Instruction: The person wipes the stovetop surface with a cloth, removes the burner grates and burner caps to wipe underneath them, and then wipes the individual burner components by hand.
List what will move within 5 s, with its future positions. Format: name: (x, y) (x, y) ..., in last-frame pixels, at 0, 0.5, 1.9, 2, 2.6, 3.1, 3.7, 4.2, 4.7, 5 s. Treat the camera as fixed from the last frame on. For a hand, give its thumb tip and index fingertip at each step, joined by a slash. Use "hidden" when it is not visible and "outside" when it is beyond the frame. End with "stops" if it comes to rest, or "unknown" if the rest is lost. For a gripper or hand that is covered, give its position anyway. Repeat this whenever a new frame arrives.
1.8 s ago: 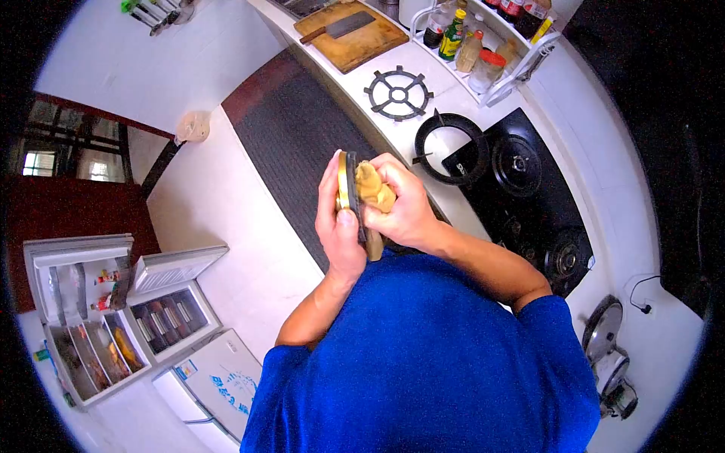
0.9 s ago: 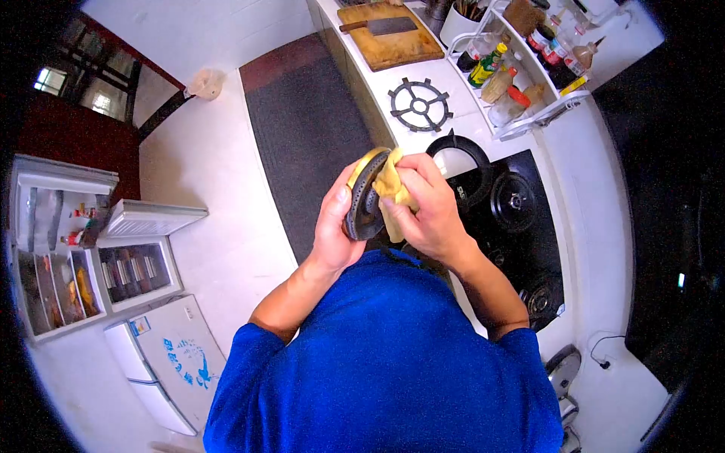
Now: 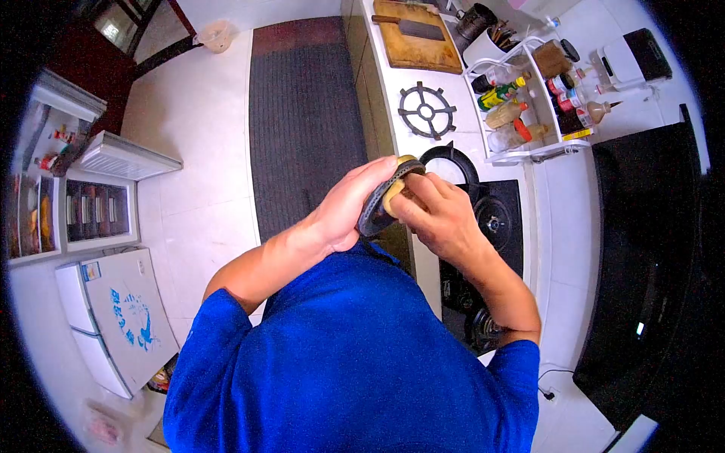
round black and brass burner head: (389, 197) (399, 201) (411, 202) (415, 194) (434, 171) (417, 161) (414, 179) (407, 179) (412, 187) (415, 181)
yellow cleaning cloth: (397, 197) (412, 207) (408, 212) (413, 203) (410, 214) (433, 198) (455, 172) (430, 180) (407, 195) (439, 182)
left hand: (385, 155)/(411, 163) (398, 163)/(425, 171) (422, 167)/(444, 188) (414, 153)/(441, 167) (425, 146)/(446, 138) (375, 133)/(422, 128) (374, 132)/(429, 160) (384, 144)/(423, 158) (402, 156)/(431, 180) (389, 157)/(422, 156)
right hand: (405, 215)/(395, 200) (415, 208)/(412, 192) (420, 228)/(413, 212) (417, 220)/(413, 202) (412, 208)/(418, 195) (431, 175)/(445, 151) (441, 179)/(451, 150) (427, 188)/(431, 170) (414, 217)/(412, 189) (434, 185)/(437, 174)

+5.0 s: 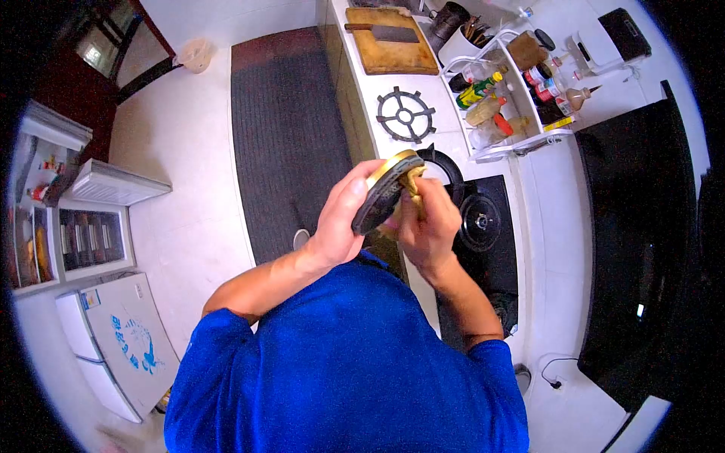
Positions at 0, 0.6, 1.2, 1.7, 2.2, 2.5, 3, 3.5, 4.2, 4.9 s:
round black and brass burner head: (387, 193) (399, 201) (399, 202) (397, 198) (401, 202) (381, 191) (391, 192) (391, 195) (385, 190) (401, 194)
yellow cleaning cloth: (412, 190) (409, 200) (410, 201) (410, 194) (404, 203) (438, 211) (439, 213) (401, 196) (419, 212) (419, 196)
left hand: (359, 173)/(394, 167) (377, 164)/(414, 175) (374, 175)/(404, 174) (361, 162)/(405, 166) (382, 156)/(420, 184) (343, 152)/(399, 164) (354, 154)/(406, 161) (353, 194)/(392, 168) (346, 223)/(369, 164) (386, 247)/(385, 168)
right hand: (408, 194)/(409, 183) (408, 212)/(414, 191) (400, 210)/(413, 193) (407, 203)/(414, 188) (421, 216)/(416, 203) (473, 184)/(455, 168) (454, 193)/(447, 174) (402, 209)/(405, 192) (415, 201)/(427, 191) (421, 191)/(422, 178)

